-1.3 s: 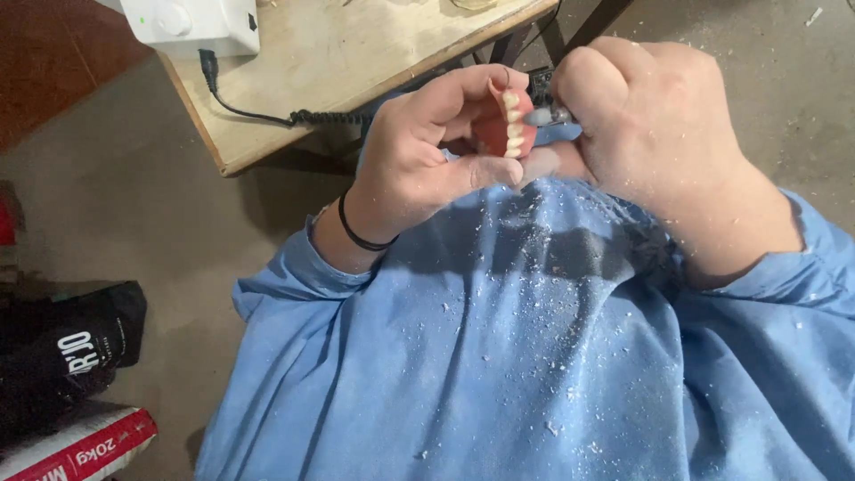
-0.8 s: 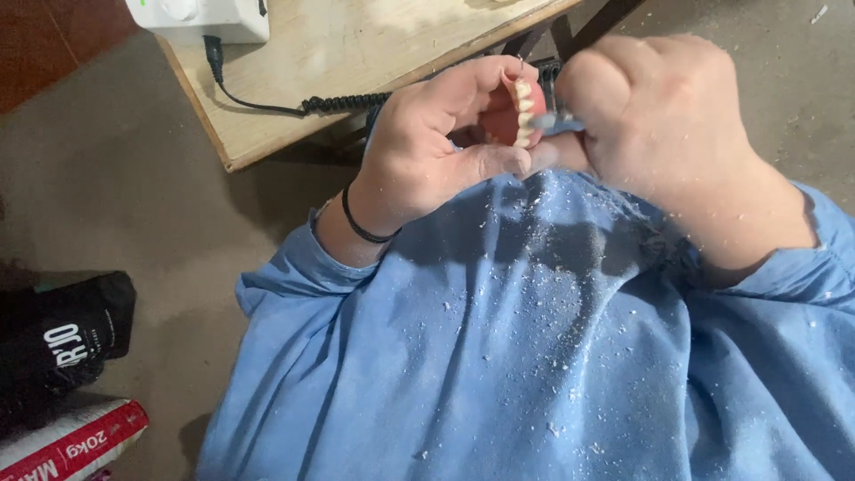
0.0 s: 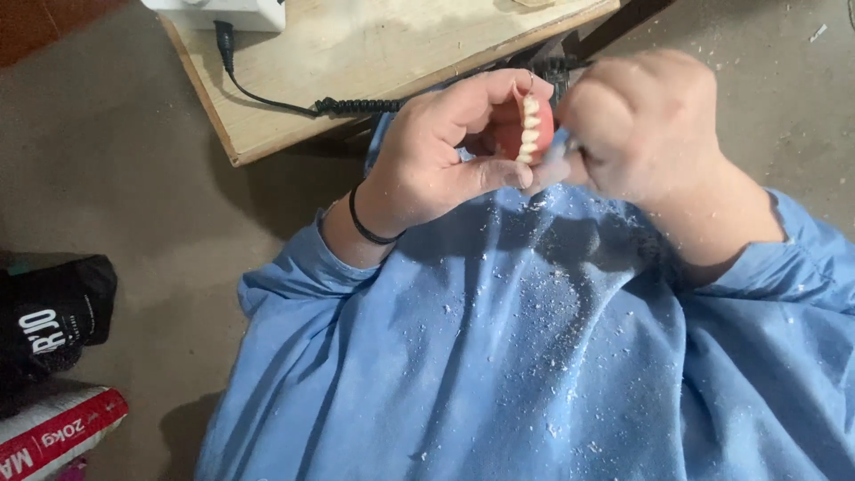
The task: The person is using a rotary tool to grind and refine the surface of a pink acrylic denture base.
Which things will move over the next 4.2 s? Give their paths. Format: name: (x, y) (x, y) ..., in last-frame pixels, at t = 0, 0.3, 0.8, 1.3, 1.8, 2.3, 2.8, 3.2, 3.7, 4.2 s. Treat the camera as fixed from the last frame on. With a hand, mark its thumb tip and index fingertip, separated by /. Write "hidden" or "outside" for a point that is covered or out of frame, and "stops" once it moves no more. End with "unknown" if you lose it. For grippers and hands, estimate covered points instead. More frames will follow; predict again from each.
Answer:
pink acrylic denture: (525, 128) (526, 132) (526, 150) (519, 145) (542, 117) (545, 123) (517, 141) (507, 143) (514, 151) (504, 161)
corded rotary grinding tool: (568, 136) (578, 119) (577, 130) (586, 119) (605, 135) (609, 161) (561, 174) (579, 170) (584, 195) (599, 143)
left hand: (539, 177)/(542, 95) (538, 180)/(544, 95) (542, 193)/(549, 114) (540, 189)/(553, 101) (541, 164)/(528, 58) (531, 163)/(533, 73) (521, 105)/(493, 125) (483, 79)/(482, 127) (485, 99)/(498, 118) (497, 149)/(499, 139)
right hand: (534, 181)/(592, 121) (537, 196)/(594, 119) (530, 199)/(612, 117) (540, 207)/(590, 117) (553, 139)/(562, 144) (549, 168)/(564, 159) (510, 170)/(522, 166) (517, 170)/(538, 172) (517, 195)/(532, 178) (576, 168)/(550, 146)

